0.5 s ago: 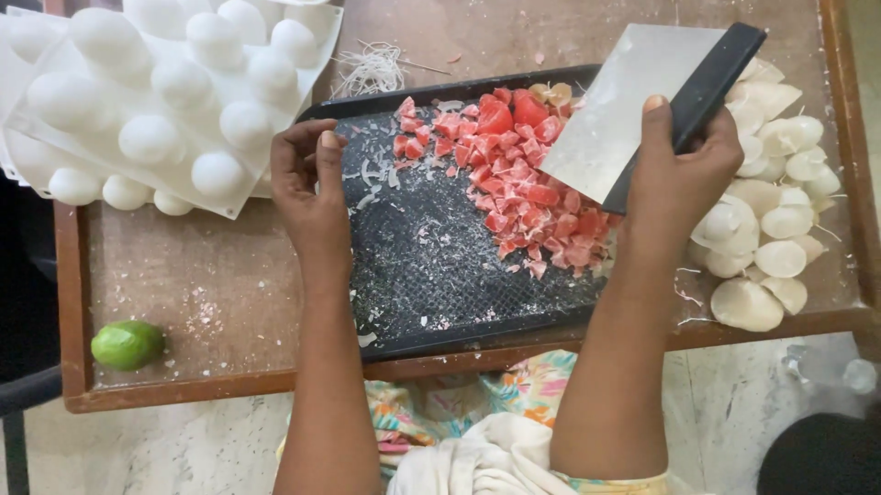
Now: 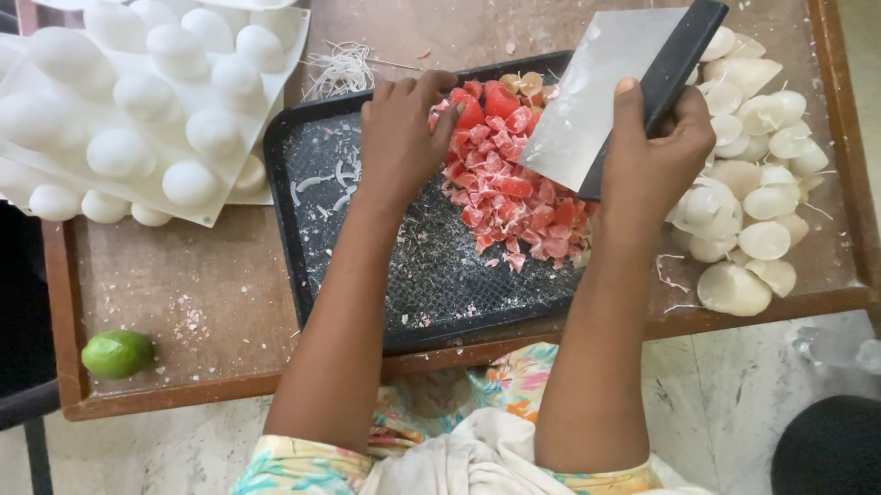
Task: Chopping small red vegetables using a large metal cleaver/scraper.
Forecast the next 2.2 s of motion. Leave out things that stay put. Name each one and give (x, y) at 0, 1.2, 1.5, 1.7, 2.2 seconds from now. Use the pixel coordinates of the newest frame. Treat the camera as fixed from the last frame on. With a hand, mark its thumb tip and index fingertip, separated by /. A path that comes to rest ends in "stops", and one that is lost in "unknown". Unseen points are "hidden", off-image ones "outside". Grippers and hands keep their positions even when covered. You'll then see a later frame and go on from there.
metal scraper with black handle: (619, 99) (550, 122) (498, 169) (488, 176) (485, 188)
small round red piece: (464, 109) (386, 239) (388, 265) (390, 258) (394, 254)
left hand: (458, 108)/(449, 83) (407, 248)/(372, 229) (407, 279)/(369, 245) (409, 281)/(370, 243) (414, 272)/(387, 238)
right hand: (629, 82)/(643, 82) (560, 108)/(583, 111) (504, 165)/(532, 142) (495, 177)/(521, 153) (483, 187)/(512, 159)

